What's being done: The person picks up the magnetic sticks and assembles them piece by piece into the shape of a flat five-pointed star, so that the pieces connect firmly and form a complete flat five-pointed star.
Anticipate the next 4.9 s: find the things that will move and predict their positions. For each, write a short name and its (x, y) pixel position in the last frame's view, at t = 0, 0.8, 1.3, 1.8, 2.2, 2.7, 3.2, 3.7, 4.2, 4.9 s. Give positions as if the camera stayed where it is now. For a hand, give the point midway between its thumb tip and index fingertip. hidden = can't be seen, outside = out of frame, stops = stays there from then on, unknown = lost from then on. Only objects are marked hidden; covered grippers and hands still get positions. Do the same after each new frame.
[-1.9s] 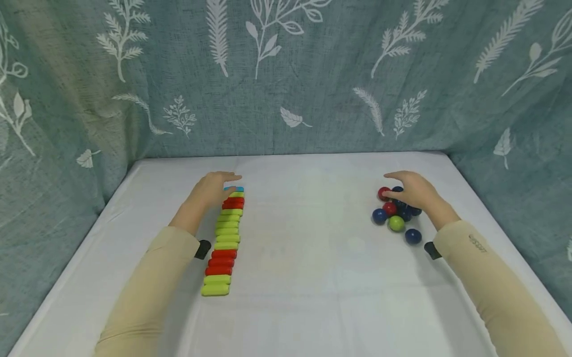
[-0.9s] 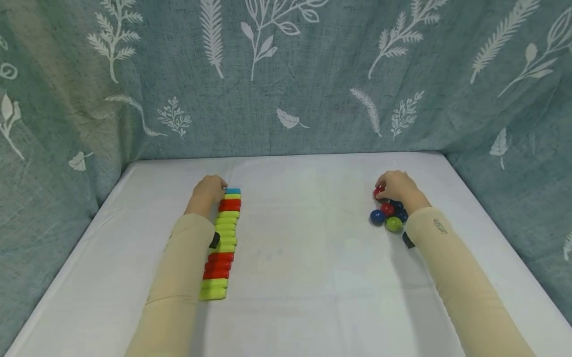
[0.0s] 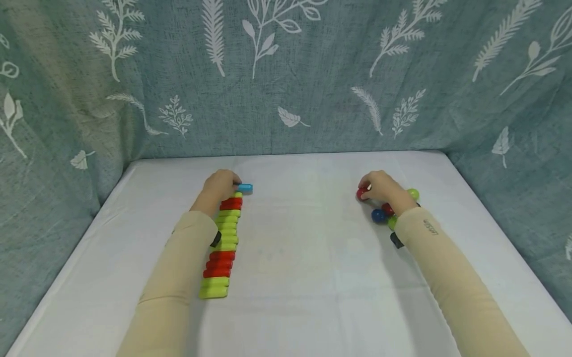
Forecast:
light blue magnetic stick: (244, 187) (268, 200) (283, 210) (289, 214) (294, 214) (296, 215) (296, 214) (295, 217) stops
red magnetic ball: (363, 193) (342, 204) (331, 209) (318, 212) (313, 213) stops
left hand: (229, 185) (254, 198) (267, 208) (273, 211) (279, 212) (280, 213) (279, 211) (241, 192) (216, 193) (220, 192)
right hand: (348, 192) (328, 202) (320, 205) (307, 209) (301, 209) stops

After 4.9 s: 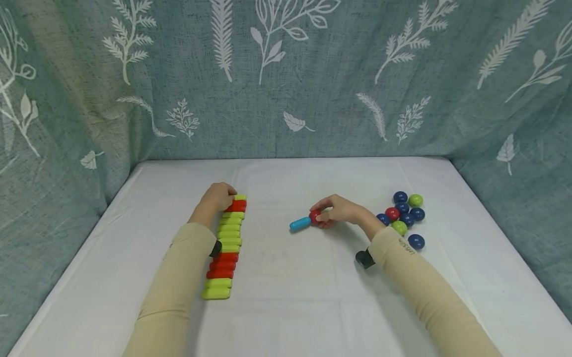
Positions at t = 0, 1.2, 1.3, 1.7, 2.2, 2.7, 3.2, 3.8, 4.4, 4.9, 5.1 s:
light blue magnetic stick: (300, 224) (307, 232) (307, 232) (311, 233) (315, 232) (315, 230) (318, 226) (319, 221) (318, 216) (313, 219) (313, 217)
red magnetic ball: (316, 217) (315, 217) (315, 217) (313, 216) (310, 215) (308, 214) (306, 213) (304, 213) (301, 215) (296, 216) (296, 216)
lime green magnetic stick: (239, 197) (244, 192) (249, 193) (266, 202) (285, 211) (294, 215) (296, 218) (295, 224) (294, 231) (288, 232) (289, 233)
left hand: (225, 195) (232, 191) (236, 192) (253, 201) (272, 209) (280, 214) (288, 210) (292, 212) (291, 214) (286, 216) (286, 216)
right hand: (303, 214) (301, 212) (301, 212) (301, 212) (300, 212) (297, 211) (297, 208) (319, 192) (361, 182) (389, 183) (394, 186)

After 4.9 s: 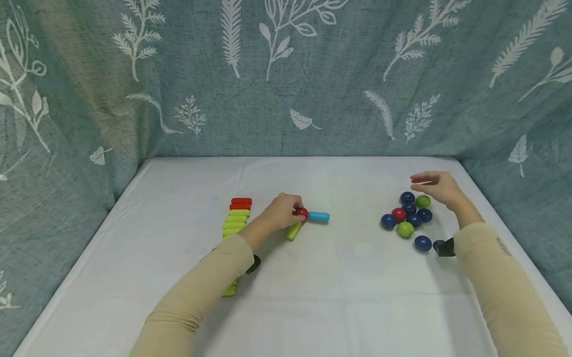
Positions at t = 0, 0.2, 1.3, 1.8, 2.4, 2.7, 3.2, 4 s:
lime green magnetic ball: (423, 201) (423, 201) (424, 201) (413, 185) (374, 185) (359, 194) (340, 209) (336, 214)
right hand: (396, 182) (401, 186) (409, 196) (398, 182) (360, 183) (346, 191) (328, 206) (324, 210)

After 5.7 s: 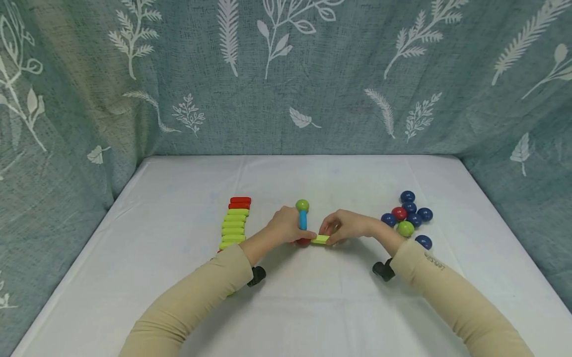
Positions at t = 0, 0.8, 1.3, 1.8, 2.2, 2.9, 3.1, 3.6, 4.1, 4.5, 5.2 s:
red magnetic stick: (240, 199) (240, 199) (243, 200) (246, 195) (264, 191) (309, 193) (312, 196) (312, 198) (308, 199) stops
left hand: (295, 235) (242, 194) (227, 197) (231, 195) (249, 192) (293, 194) (298, 197) (299, 201) (295, 204) stops
right hand: (312, 238) (313, 239) (314, 241) (314, 240) (314, 241) (314, 240) (314, 240) (314, 240) (318, 238) (330, 218) (380, 180)

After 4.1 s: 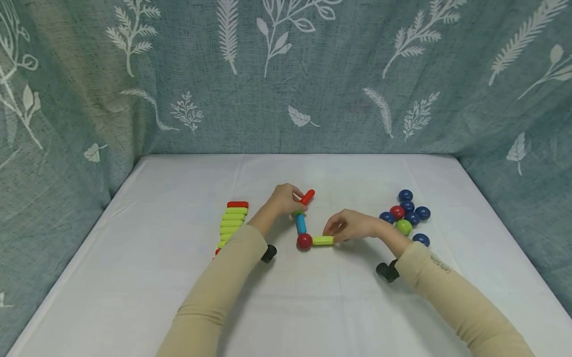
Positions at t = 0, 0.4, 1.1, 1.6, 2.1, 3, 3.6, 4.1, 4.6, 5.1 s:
red magnetic ball: (304, 242) (303, 243) (303, 244) (303, 244) (303, 243) (302, 243) (302, 243) (302, 243) (304, 242) (316, 243)
dark blue magnetic ball: (405, 196) (405, 196) (405, 196) (405, 196) (402, 196) (359, 196) (331, 198) (324, 199) (324, 196) (310, 195)
left hand: (294, 203) (292, 203) (291, 203) (291, 203) (291, 203) (292, 204) (293, 204) (294, 204) (293, 206) (286, 214)
right hand: (317, 237) (328, 217) (379, 179) (390, 188) (386, 192) (345, 192) (320, 193) (312, 192) (310, 191) (306, 219)

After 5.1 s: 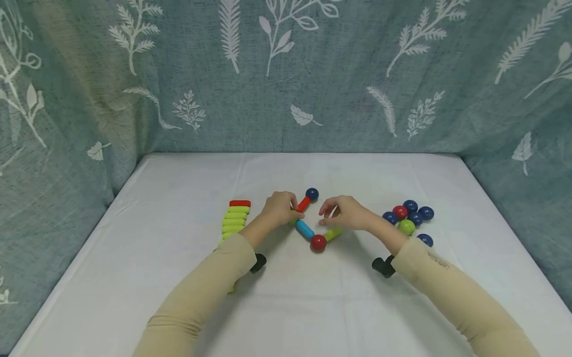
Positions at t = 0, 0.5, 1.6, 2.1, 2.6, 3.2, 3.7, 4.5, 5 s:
light blue magnetic stick: (305, 230) (308, 233) (316, 236) stops
red magnetic ball: (318, 243) (325, 239) (335, 236) stops
lime green magnetic stick: (333, 234) (332, 228) (337, 218) stops
lime green magnetic ball: (294, 220) (294, 228) (296, 236) stops
red magnetic stick: (304, 204) (296, 209) (293, 219) stops
dark blue magnetic ball: (312, 194) (296, 196) (290, 204) stops
red magnetic stick: (240, 203) (240, 203) (240, 203) (240, 203) (244, 203) (277, 188) (305, 191) (305, 197) (304, 197)
left hand: (288, 214) (287, 219) (265, 212) (229, 199) (229, 201) (261, 190) (289, 193) (287, 200) (286, 201)
right hand: (308, 219) (310, 236) (319, 234) (320, 234) (319, 234) (320, 233) (319, 235) (319, 235) (335, 220)

